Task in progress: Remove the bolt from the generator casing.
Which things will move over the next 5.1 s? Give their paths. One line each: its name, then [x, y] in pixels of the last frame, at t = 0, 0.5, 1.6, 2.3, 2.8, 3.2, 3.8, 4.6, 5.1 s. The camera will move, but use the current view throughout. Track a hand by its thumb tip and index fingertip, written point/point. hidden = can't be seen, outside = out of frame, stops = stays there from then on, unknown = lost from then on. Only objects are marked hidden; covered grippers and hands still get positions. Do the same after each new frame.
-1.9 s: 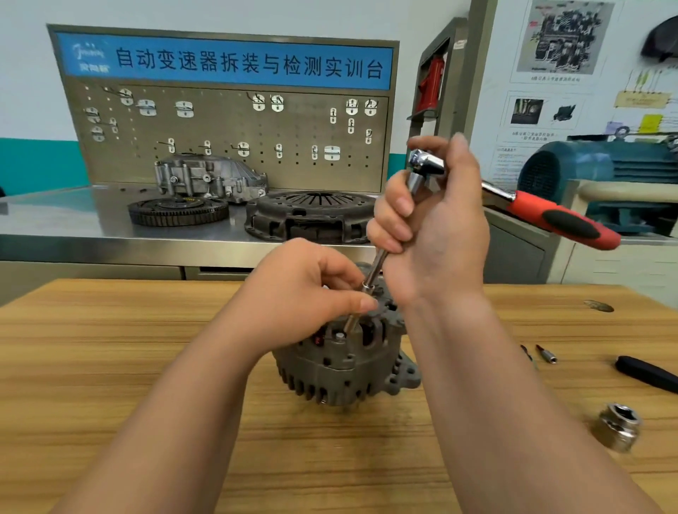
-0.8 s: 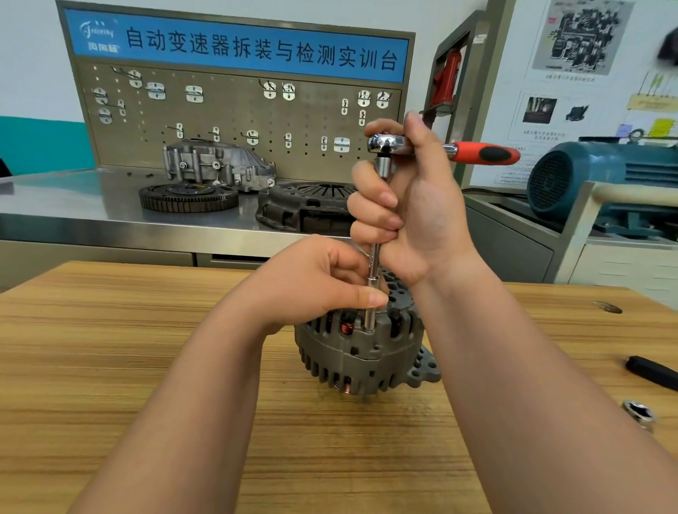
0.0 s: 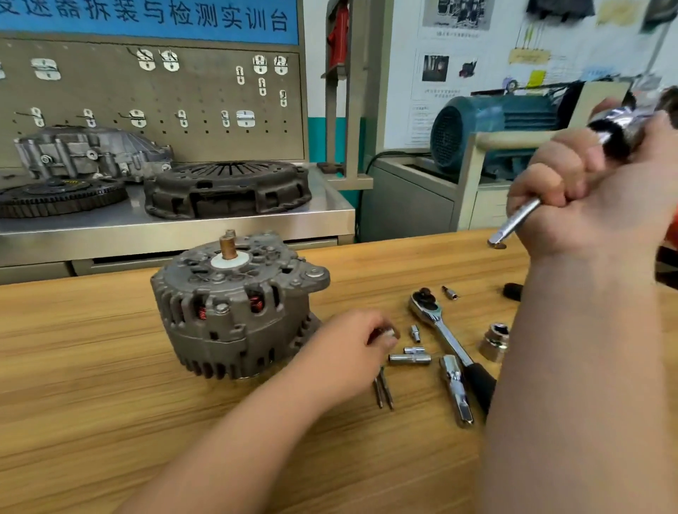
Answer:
red-handled ratchet wrench with extension bar: [620, 127] [587, 161] [605, 167] [532, 182] [494, 177] [476, 170] [529, 185] [523, 166] [342, 96]
deep chrome socket: [389, 334] [423, 377] [410, 376] [410, 376] [410, 376] [410, 376] [410, 376] [410, 376] hidden
deep chrome socket: [409, 359] [409, 359] [403, 364] [393, 329] [413, 307] [391, 282] [401, 268] [383, 246] [290, 261]
left hand: [398, 329]/[401, 332] [433, 375]/[428, 359] [410, 355]/[404, 342] [409, 299]/[411, 299] [437, 317]/[446, 294] [422, 287]/[422, 269] [398, 279]/[394, 271] [380, 252]/[379, 248] [289, 278]/[277, 260]
right hand: [635, 116]/[609, 149] [607, 144]/[584, 152] [625, 153]/[603, 158] [544, 169]/[526, 173] [503, 162]/[485, 168] [485, 152]/[467, 160] [535, 176]/[524, 171] [537, 155]/[517, 154] [363, 69]/[318, 87]

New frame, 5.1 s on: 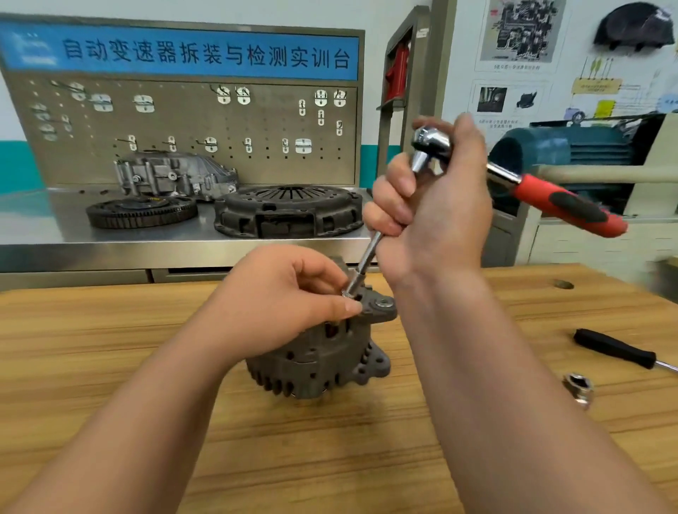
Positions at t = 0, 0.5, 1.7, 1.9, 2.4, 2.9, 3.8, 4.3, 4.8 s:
red-handled ratchet wrench with extension bar: [433, 143] [318, 140] [294, 143] [295, 143] [308, 146] [296, 140] [297, 142] [284, 142] [334, 139]
deep chrome socket: [353, 287] [300, 300] [292, 310] [294, 309] [296, 307] [297, 309] [299, 305] [300, 305] [297, 298]
left hand: [367, 307]/[358, 291] [320, 306]/[309, 305] [306, 307]/[303, 310] [305, 306]/[317, 301] [309, 309]/[313, 313] [311, 303]/[317, 312] [317, 311]/[310, 312] [311, 307]/[301, 316] [305, 292]/[316, 290]
right hand: [455, 119]/[414, 136] [329, 109]/[296, 137] [312, 122]/[265, 145] [311, 124]/[257, 150] [282, 137]/[262, 127] [316, 137]/[285, 121] [316, 133]/[288, 105] [284, 144]/[281, 102] [354, 131]/[323, 109]

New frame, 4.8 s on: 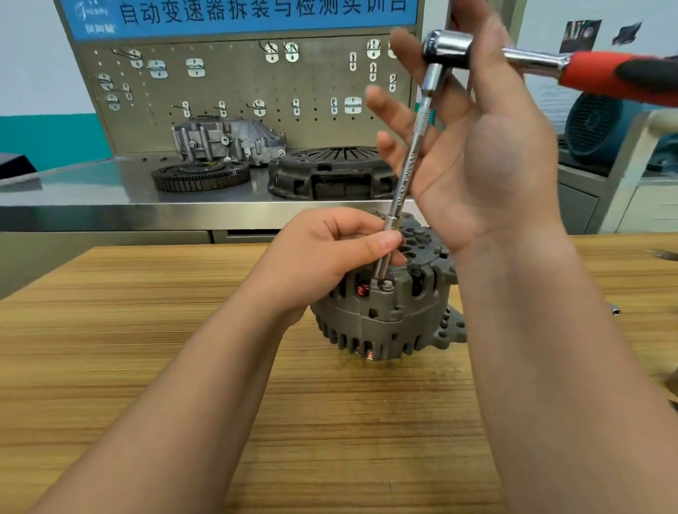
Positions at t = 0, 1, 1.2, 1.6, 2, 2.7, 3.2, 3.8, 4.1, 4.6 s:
red-handled ratchet wrench with extension bar: [449, 49] [388, 56] [398, 52] [408, 54] [419, 55] [439, 55] [425, 55] [420, 49] [401, 47] [427, 49]
deep chrome socket: [386, 249] [389, 257] [388, 259] [390, 258] [392, 263] stops
left hand: [399, 242]/[405, 242] [400, 252]/[410, 249] [395, 262]/[402, 257] [399, 260]/[406, 255] [402, 251]/[415, 243] [402, 250]/[414, 251] [404, 245]/[411, 249] [407, 237]/[411, 239] [401, 244]/[407, 245] [400, 247]/[414, 243]
right hand: [480, 33]/[440, 6] [387, 44]/[370, 18] [437, 23]/[386, 15] [440, 29]/[410, 0] [458, 31]/[389, 32] [479, 20]/[390, 24] [464, 32]/[377, 37] [465, 18]/[385, 9] [420, 21]/outside [459, 24]/[376, 29]

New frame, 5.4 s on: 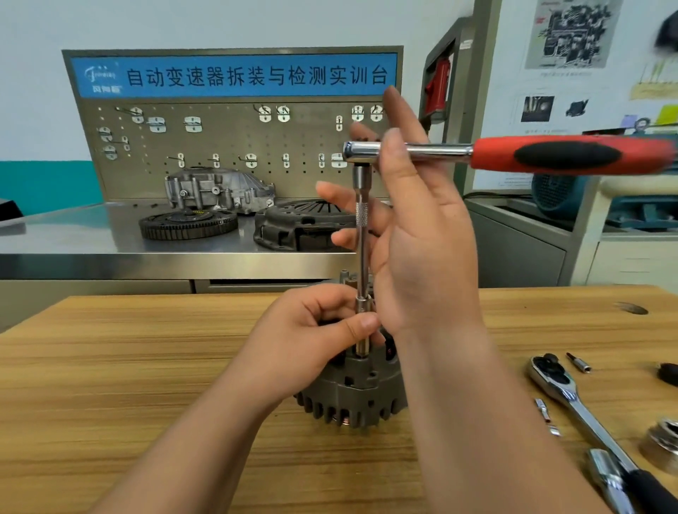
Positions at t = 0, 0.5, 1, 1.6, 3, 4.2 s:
red-handled ratchet wrench with extension bar: [363, 153] [380, 151] [381, 150] [368, 152] [381, 149] [379, 152]
left hand: [375, 320]/[383, 317] [370, 312]/[386, 311] [376, 308]/[387, 314] [373, 311]/[380, 319] [373, 302]/[388, 306] [388, 304]/[387, 322]
right hand: [384, 133]/[372, 88] [407, 134]/[351, 122] [411, 128]/[361, 111] [395, 126]/[364, 96] [419, 137]/[346, 123] [414, 124]/[354, 110]

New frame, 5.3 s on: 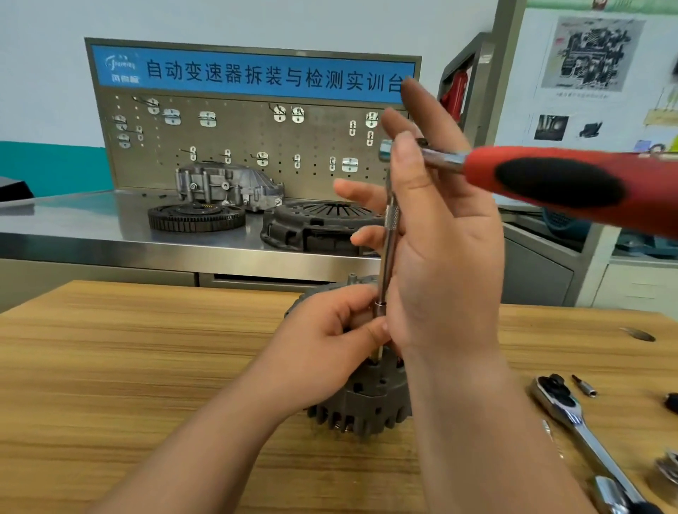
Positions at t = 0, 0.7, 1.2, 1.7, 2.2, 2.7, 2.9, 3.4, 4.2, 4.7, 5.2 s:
red-handled ratchet wrench with extension bar: [393, 152] [384, 152] [393, 153] [415, 153] [406, 154] [393, 151] [402, 151] [398, 151] [388, 151] [410, 151] [411, 151]
left hand: [390, 317]/[408, 320] [390, 312]/[405, 323] [388, 312]/[406, 323] [395, 306]/[412, 322] [394, 303]/[411, 312] [386, 306]/[406, 325] [396, 297]/[413, 320] [396, 303]/[412, 321] stops
right hand: [396, 137]/[402, 78] [390, 141]/[389, 85] [407, 137]/[403, 85] [451, 139]/[386, 130] [436, 137]/[403, 105] [410, 142]/[393, 112] [422, 141]/[404, 102] [423, 141]/[400, 135] [407, 140]/[388, 131] [449, 141]/[399, 135] [452, 140]/[400, 133]

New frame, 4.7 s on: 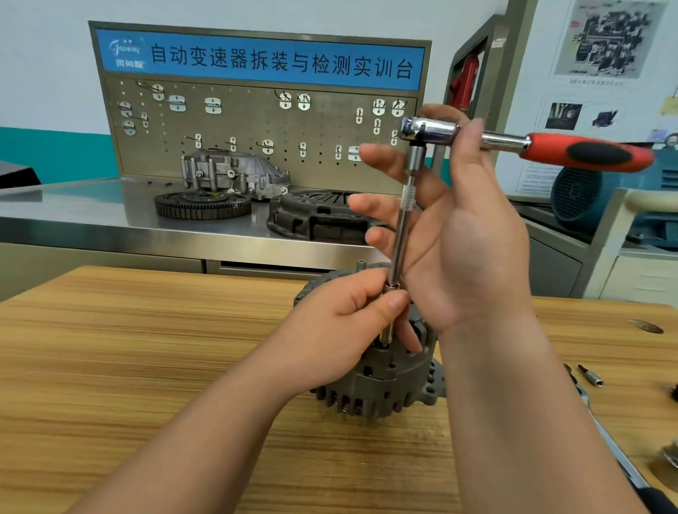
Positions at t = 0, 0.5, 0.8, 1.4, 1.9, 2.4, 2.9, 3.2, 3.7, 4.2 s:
red-handled ratchet wrench with extension bar: [427, 131] [428, 131] [415, 130] [432, 130] [425, 131] [433, 129] [430, 130] [442, 131] [422, 132] [424, 130]
left hand: [404, 287]/[415, 312] [403, 285]/[419, 310] [406, 292]/[413, 308] [405, 295]/[413, 323] [404, 290]/[415, 305] [408, 292]/[416, 310] [403, 286]/[416, 305] [408, 290]/[414, 314] [404, 288]/[419, 309] [404, 293]/[423, 297]
right hand: [468, 121]/[417, 114] [470, 120]/[418, 112] [446, 116]/[418, 111] [477, 120]/[413, 112] [456, 118]/[421, 120] [474, 118]/[422, 119] [473, 118]/[418, 115] [484, 126]/[417, 117] [460, 119]/[419, 123] [437, 115]/[429, 100]

